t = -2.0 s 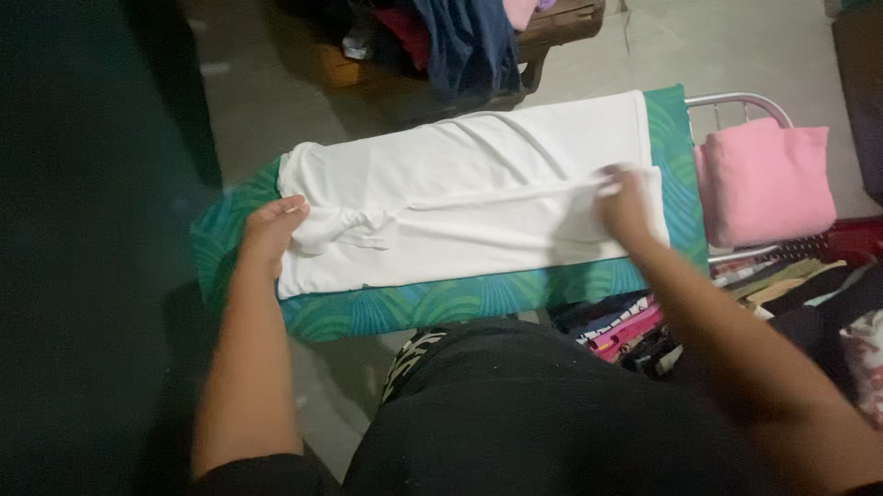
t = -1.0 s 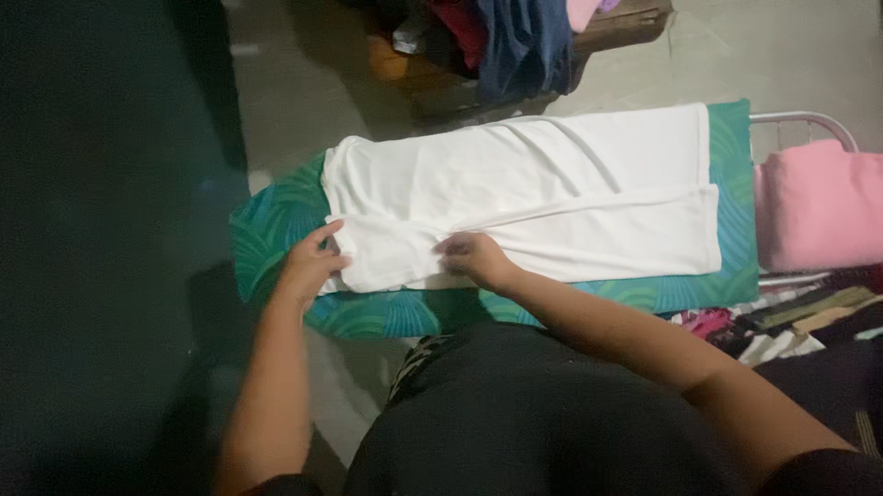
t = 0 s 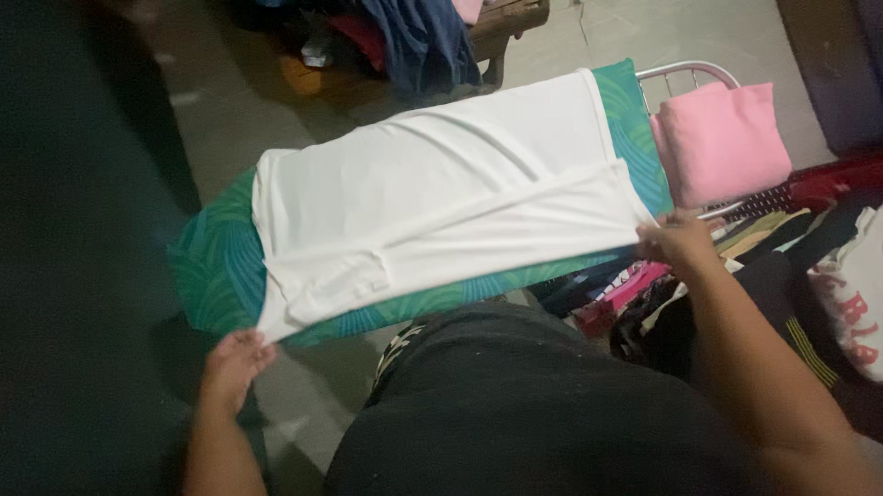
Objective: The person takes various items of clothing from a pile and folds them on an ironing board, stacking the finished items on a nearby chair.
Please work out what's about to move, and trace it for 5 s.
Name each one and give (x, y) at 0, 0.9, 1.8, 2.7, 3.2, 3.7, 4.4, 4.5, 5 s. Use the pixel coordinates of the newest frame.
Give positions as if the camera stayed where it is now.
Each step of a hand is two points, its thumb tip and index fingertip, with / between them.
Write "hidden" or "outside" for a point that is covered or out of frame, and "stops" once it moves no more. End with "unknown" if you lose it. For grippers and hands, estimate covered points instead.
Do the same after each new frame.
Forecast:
white T-shirt with green FREEDOM print: (444, 201) (446, 211) (436, 204) (446, 229) (435, 248) (449, 251) (455, 255) (458, 256) (455, 239)
left hand: (257, 339)/(258, 336) (243, 233)/(244, 240) (259, 133)/(265, 118) (265, 305)/(269, 292) (267, 338)/(276, 323) (293, 331)/(285, 327) (268, 274)/(253, 268) (262, 271)/(243, 268) (349, 262)/(323, 235)
right hand: (642, 226)/(650, 227) (585, 187)/(592, 171) (560, 89)/(549, 79) (613, 162)/(609, 159) (604, 203)/(601, 198) (388, 302)/(377, 296) (413, 248)/(401, 236) (464, 237)/(450, 223) (612, 194)/(631, 180)

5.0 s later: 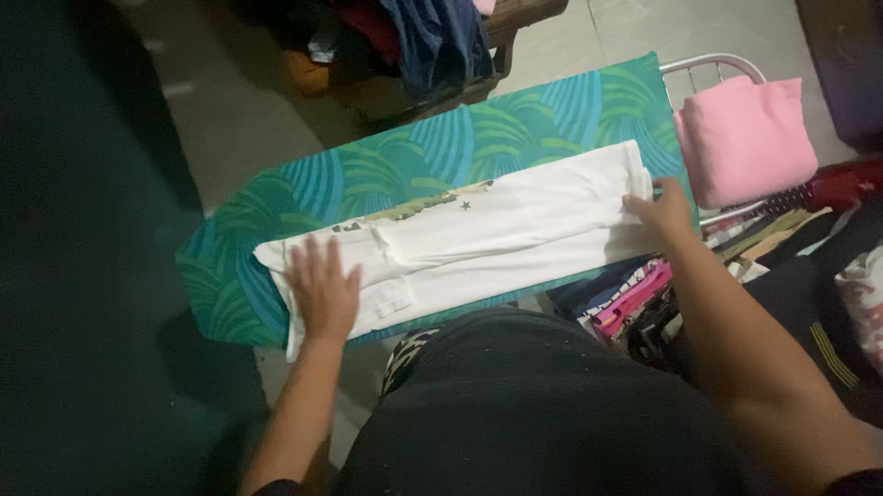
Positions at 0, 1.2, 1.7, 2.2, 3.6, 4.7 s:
white T-shirt with green FREEDOM print: (462, 244) (396, 272) (408, 268) (456, 236) (415, 278) (447, 252)
left hand: (351, 266)/(325, 238) (400, 272)/(376, 240) (407, 300)/(404, 260) (459, 267)/(454, 228) (365, 275)/(365, 277) (429, 283)/(413, 285)
right hand: (627, 201)/(648, 187) (506, 244)/(501, 226) (496, 247)/(506, 232) (553, 203)/(561, 195) (445, 268)/(454, 238) (493, 280)/(496, 272)

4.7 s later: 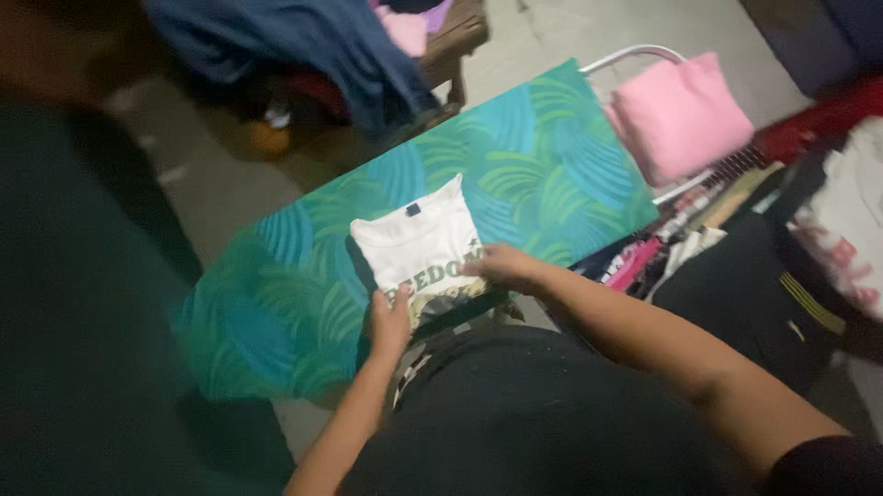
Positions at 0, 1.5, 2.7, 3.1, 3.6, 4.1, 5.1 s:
white T-shirt with green FREEDOM print: (422, 255) (785, 474) stops
black and cream wide-striped shirt: hidden outside outside outside (447, 50) (628, 202) (453, 243)
left hand: (406, 285)/(393, 291) (658, 307)/(658, 280) outside outside outside (529, 263)/(538, 226) (325, 257)/(335, 249)
right hand: (462, 267)/(467, 261) (788, 372)/(838, 348) (519, 240)/(507, 179) (516, 220)/(507, 174) outside (754, 114)/(706, 106) (532, 244)/(529, 222)

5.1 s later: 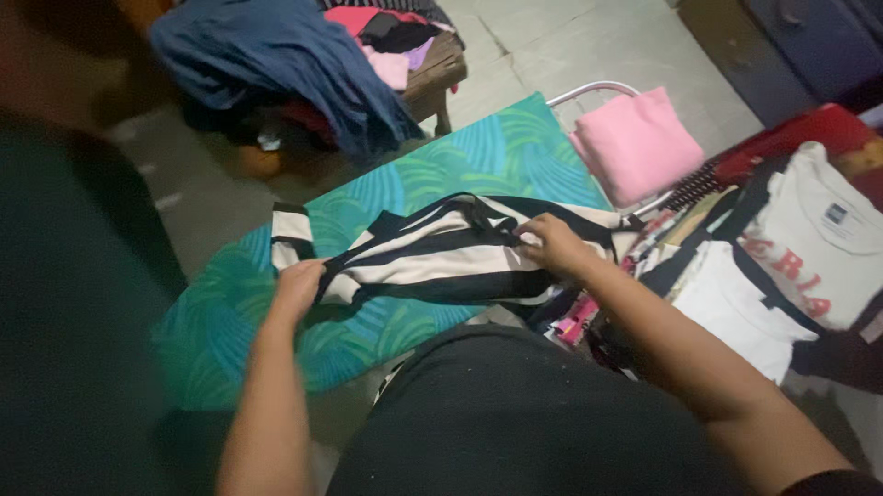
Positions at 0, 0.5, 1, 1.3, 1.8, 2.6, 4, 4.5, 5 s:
black and cream wide-striped shirt: (448, 255) (451, 265) (473, 244) (474, 240) (531, 181) (610, 93) (441, 226) (444, 244) (430, 226)
left hand: (323, 266)/(333, 260) (316, 242)/(310, 235) (329, 213)/(317, 187) (306, 195)/(304, 179) (306, 4)/outside outside (290, 316)/(287, 319) (274, 243)/(273, 260) (229, 223)/(232, 234)
right hand: (524, 250)/(521, 229) (567, 197)/(567, 191) (682, 140)/(674, 133) (693, 143)/(691, 144) outside outside (564, 167)/(580, 151) (531, 113)/(552, 107) (499, 56)/(512, 52)

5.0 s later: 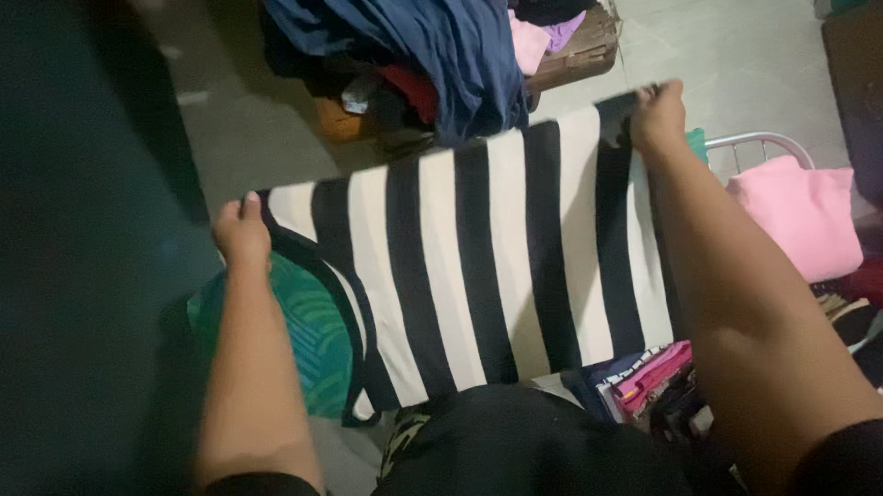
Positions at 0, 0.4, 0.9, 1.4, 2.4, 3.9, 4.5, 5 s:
black and cream wide-striped shirt: (483, 262) (486, 277) (467, 264) (451, 272) (455, 304) (443, 275) (458, 291) (457, 289)
left hand: (255, 197)/(254, 208) (264, 301)/(265, 315) (332, 425)/(323, 409) (285, 395)/(274, 390) (383, 483)/(368, 463) (284, 293)/(295, 289) (319, 312)/(336, 304) (318, 335)/(321, 325)
right hand: (639, 91)/(656, 91) (631, 247)/(629, 246) (641, 349)/(637, 345) (594, 374)/(603, 371) (586, 403)/(595, 412) (613, 266)/(612, 256) (394, 359)/(386, 372) (391, 361)/(395, 351)

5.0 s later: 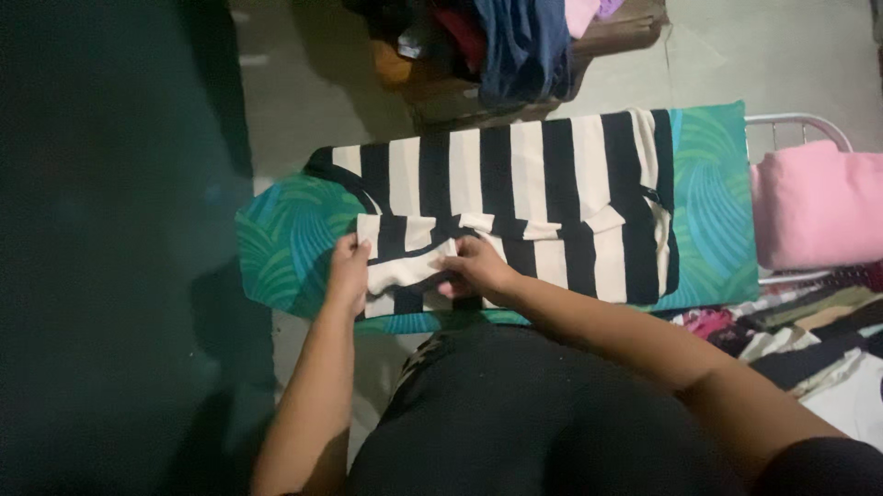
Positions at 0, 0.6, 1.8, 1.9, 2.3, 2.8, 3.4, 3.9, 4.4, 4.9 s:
black and cream wide-striped shirt: (499, 214) (499, 210) (505, 209) (504, 208) (499, 212) (504, 236) (506, 204) (512, 163) (504, 229) (500, 249)
left hand: (366, 241)/(368, 236) (341, 297)/(330, 292) (376, 211)/(378, 204) (372, 208)/(374, 201) (366, 182)/(362, 166) (374, 137)/(354, 148) (363, 91)/(375, 80) (326, 63)/(336, 41) (338, 202)/(348, 185) (349, 266)/(355, 257)
right hand: (440, 255)/(441, 253) (649, 278)/(666, 276) (671, 201)/(669, 194) (677, 196)/(680, 189) (675, 171)/(679, 149) (617, 98)/(639, 108) (619, 73)/(602, 57) (695, 25)/(691, 6) (687, 190)/(684, 170) (653, 273)/(652, 253)

